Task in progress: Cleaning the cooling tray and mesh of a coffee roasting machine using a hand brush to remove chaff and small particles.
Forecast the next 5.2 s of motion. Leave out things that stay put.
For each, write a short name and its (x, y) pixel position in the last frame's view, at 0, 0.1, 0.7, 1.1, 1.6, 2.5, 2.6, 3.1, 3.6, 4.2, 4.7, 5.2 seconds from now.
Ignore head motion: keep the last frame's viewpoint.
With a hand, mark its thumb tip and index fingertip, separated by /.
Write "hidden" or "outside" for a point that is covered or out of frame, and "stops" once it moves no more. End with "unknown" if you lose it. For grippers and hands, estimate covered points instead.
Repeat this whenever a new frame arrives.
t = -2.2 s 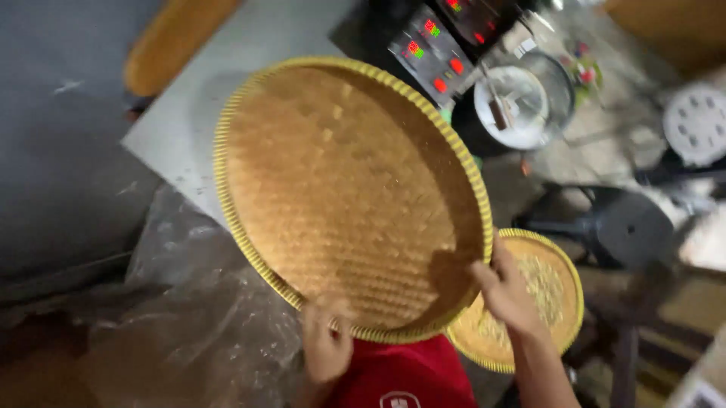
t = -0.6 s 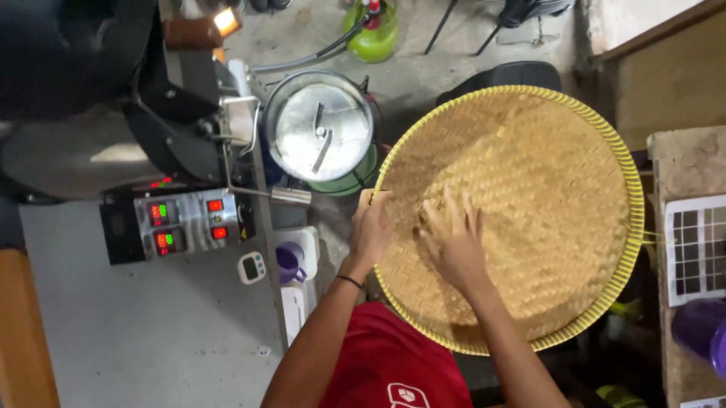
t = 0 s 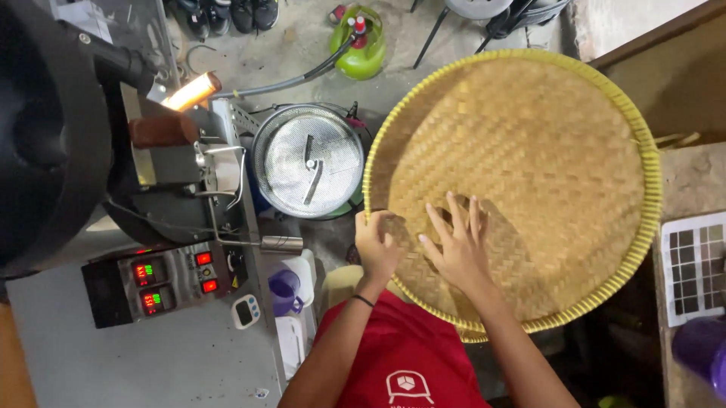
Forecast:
empty round woven bamboo tray: (513, 190) (502, 178) (447, 68) (407, 36) (404, 23) outside outside outside outside outside outside outside
left hand: (383, 236)/(394, 215) (376, 227)/(387, 207) (360, 134)/(368, 117) (352, 115)/(356, 98) (358, 88)/(361, 76) outside outside outside (465, 4)/outside outside outside (382, 59)/(385, 64)
right hand: (422, 239)/(427, 207) (422, 218)/(427, 186) (426, 72)/(412, 45) (432, 14)/outside outside outside outside outside outside outside outside (368, 38)/(377, 37)

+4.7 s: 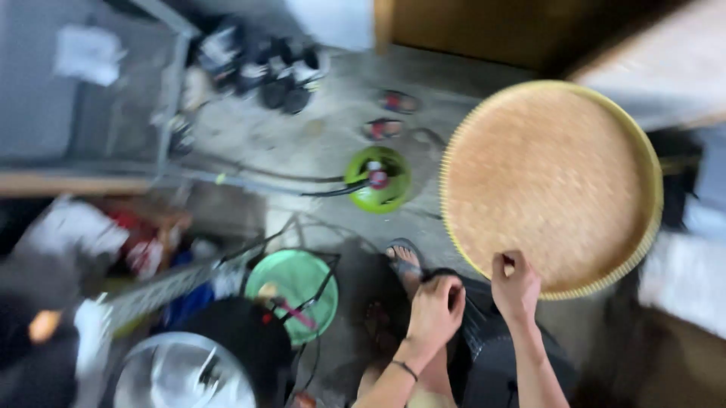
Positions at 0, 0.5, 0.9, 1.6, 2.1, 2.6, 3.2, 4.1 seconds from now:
pink-handled brush: (289, 308) (289, 308) (289, 308) (303, 320) (280, 302) (329, 343) (293, 377) (297, 362)
left hand: (461, 289)/(457, 288) (288, 396)/(293, 398) outside outside outside outside outside outside
right hand: (498, 257)/(499, 259) (288, 347)/(301, 350) (276, 359)/(281, 361) (285, 357)/(280, 359) (295, 339)/(290, 340) (334, 385)/(326, 381) outside (305, 404)/(302, 404)

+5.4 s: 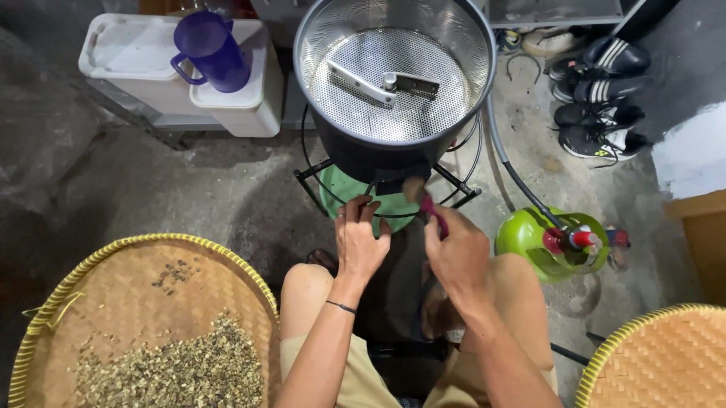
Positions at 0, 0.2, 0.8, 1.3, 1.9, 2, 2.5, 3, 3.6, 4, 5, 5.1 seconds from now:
pink-handled brush: (427, 204) (414, 202) (379, 190) (232, 6) outside outside outside outside (369, 90) (440, 207) (424, 197) (421, 198)
left hand: (381, 223)/(378, 204) (382, 223)/(377, 205) (334, 176)/(324, 155) outside outside outside outside outside (288, 121)/(287, 110) (356, 196)/(347, 199) (364, 206)/(356, 199) (364, 206)/(355, 199)
right hand: (430, 216)/(427, 207) (422, 221)/(419, 212) (393, 215)/(388, 195) (240, 39)/(238, 28) outside outside outside outside (383, 125)/(379, 105) (450, 214)/(460, 202) (426, 208)/(429, 208) (423, 210)/(426, 213)

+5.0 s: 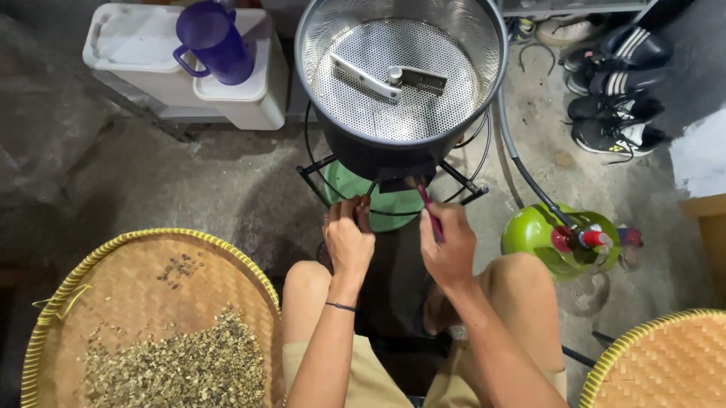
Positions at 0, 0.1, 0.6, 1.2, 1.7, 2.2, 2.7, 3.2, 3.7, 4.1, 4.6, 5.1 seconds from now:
pink-handled brush: (427, 202) (424, 203) (405, 212) (426, 223) (422, 230) (414, 222) (405, 208) (428, 209) (403, 215) (427, 214) (420, 227) (400, 211)
right hand: (429, 213)/(432, 213) (426, 215)/(428, 218) (406, 218)/(405, 212) (433, 229)/(429, 224) (432, 235)/(428, 230) (421, 230)/(418, 224) (413, 215)/(411, 210) (429, 222)/(425, 219) (410, 229)/(407, 222) (426, 222)/(424, 219) (423, 225)/(422, 222) (409, 225)/(407, 220)

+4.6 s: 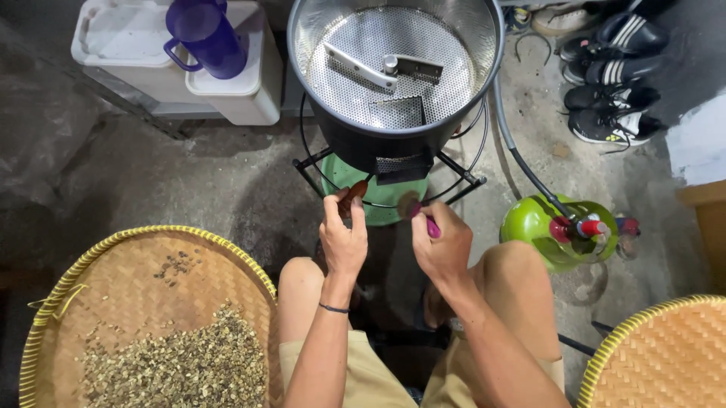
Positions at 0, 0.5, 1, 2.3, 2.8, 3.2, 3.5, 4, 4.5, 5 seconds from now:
pink-handled brush: (420, 215) (400, 200) (422, 194) (412, 171) (431, 209) (429, 217) (418, 213) (412, 204) (414, 202) (408, 197)
left hand: (359, 199)/(349, 191) (359, 198)/(351, 192) (358, 199)/(350, 193) (361, 198)/(352, 192) (363, 199)/(354, 196) (362, 203)/(360, 197) (364, 214)/(360, 210) (360, 208)/(358, 204) (360, 213)/(357, 210) (364, 216)/(358, 218)
right hand: (423, 213)/(421, 210) (409, 213)/(406, 208) (421, 211)/(420, 203) (421, 182)/(420, 174) (436, 212)/(432, 213) (437, 224)/(434, 219) (421, 220)/(420, 212) (419, 215)/(415, 209) (425, 205)/(419, 200) (409, 203)/(408, 192)

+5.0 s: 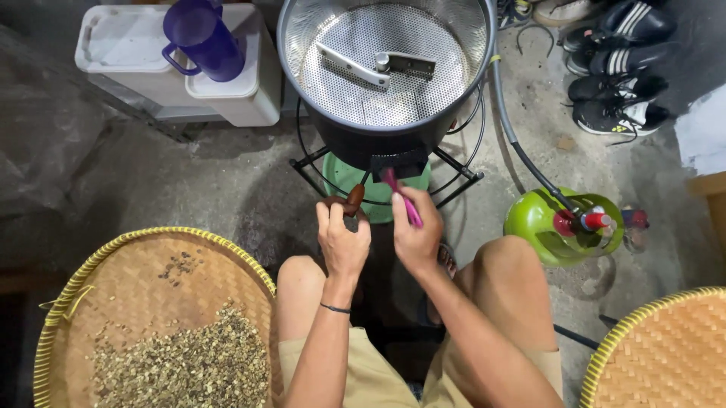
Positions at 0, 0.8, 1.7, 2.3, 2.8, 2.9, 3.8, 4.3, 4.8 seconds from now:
pink-handled brush: (399, 193) (421, 214) (416, 59) (347, 21) outside outside outside outside outside
cooling tray hatch lever with wooden handle: (354, 199) (353, 197) (349, 189) stops
left hand: (358, 213)/(351, 215) (356, 207)/(350, 207) (319, 142)/(323, 138) (319, 8)/outside (348, 28)/(357, 23) (346, 25)/(355, 19) (341, 26)/(341, 27) (284, 2)/outside (262, 4)/outside
right hand: (401, 198)/(399, 187) (431, 216)/(426, 215) (432, 51)/(433, 61) (343, 27)/(346, 37) outside outside outside outside outside

